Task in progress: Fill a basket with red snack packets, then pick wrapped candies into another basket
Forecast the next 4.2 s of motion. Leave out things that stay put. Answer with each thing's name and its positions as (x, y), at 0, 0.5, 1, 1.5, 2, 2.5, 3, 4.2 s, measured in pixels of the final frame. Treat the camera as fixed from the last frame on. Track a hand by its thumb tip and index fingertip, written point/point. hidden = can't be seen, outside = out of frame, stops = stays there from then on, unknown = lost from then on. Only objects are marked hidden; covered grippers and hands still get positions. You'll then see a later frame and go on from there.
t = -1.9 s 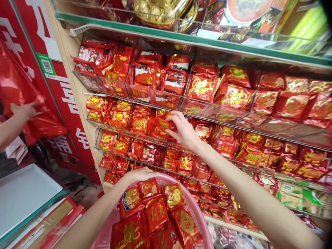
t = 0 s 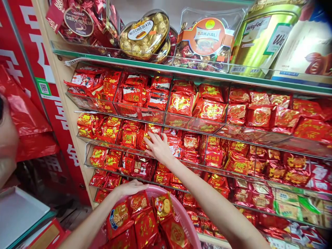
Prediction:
pink plastic basket of red snack packets: (146, 232) (146, 234) (145, 235) (144, 239) outside outside outside outside
left hand: (150, 186)/(142, 196) (149, 186)/(142, 197) (147, 188)/(143, 198) (147, 187)/(140, 198) (147, 189)/(143, 199) stops
right hand: (147, 149)/(144, 139) (150, 144)/(146, 135) (149, 138)/(147, 128) (153, 132)/(147, 124) (147, 138)/(147, 126) (148, 139)/(147, 127) (150, 134)/(149, 124) (146, 145)/(143, 133)

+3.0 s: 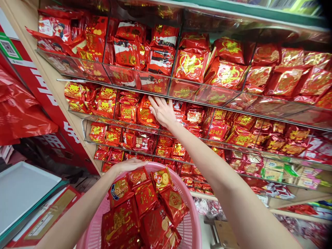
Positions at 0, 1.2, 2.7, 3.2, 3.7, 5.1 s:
pink plastic basket of red snack packets: (142, 214) (141, 226) (143, 208) (156, 204) (196, 214) outside
left hand: (148, 163)/(147, 170) (149, 163)/(149, 169) (150, 161)/(148, 170) (163, 165)/(164, 169) (199, 173)/(189, 178) (271, 132)/(272, 124)
right hand: (150, 107)/(149, 96) (146, 119)/(142, 107) (146, 119)/(140, 109) (156, 181)/(151, 166) (200, 167)/(193, 171) (259, 176)/(238, 177)

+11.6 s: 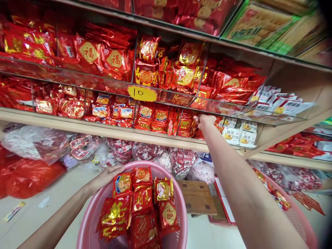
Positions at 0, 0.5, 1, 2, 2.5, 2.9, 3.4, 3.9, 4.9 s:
pink plastic basket of red snack packets: (134, 214) (134, 223) (135, 223) (130, 216) (130, 203) stops
small red packet with gold double-happiness symbol: hidden (203, 123) (182, 176) (152, 183) (139, 174) (139, 177) (204, 127) (188, 125) (187, 125)
left hand: (125, 168)/(131, 169) (125, 168)/(129, 169) (126, 167)/(130, 168) (108, 168)/(118, 170) (132, 171)/(135, 156) (139, 176)/(141, 168) (130, 165)/(132, 160) (120, 167)/(122, 164) (100, 186)/(105, 180)
right hand: (200, 112)/(202, 110) (203, 124)/(205, 124) (189, 185)/(191, 187) (162, 185)/(166, 193) (150, 175)/(152, 182) (142, 176)/(142, 171) (205, 130)/(208, 135) (187, 125)/(190, 124) (190, 162)/(196, 154)

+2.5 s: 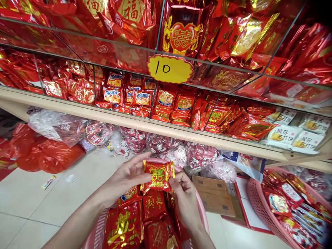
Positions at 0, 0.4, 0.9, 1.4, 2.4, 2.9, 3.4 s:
pink plastic basket of red snack packets: (148, 218) (148, 218) (148, 218) (148, 218) (148, 203) (187, 211) (225, 218)
small red packet with gold double-happiness symbol: (158, 176) (159, 182) (258, 124) (221, 117) stops
left hand: (151, 174)/(152, 153) (160, 182)/(161, 170) (147, 165)/(149, 157) (136, 166)/(137, 160) (114, 181)/(119, 173) unknown
right hand: (172, 179)/(174, 187) (163, 182)/(162, 174) (259, 128)/(260, 135) (220, 117)/(223, 116) (220, 165)/(229, 157) unknown

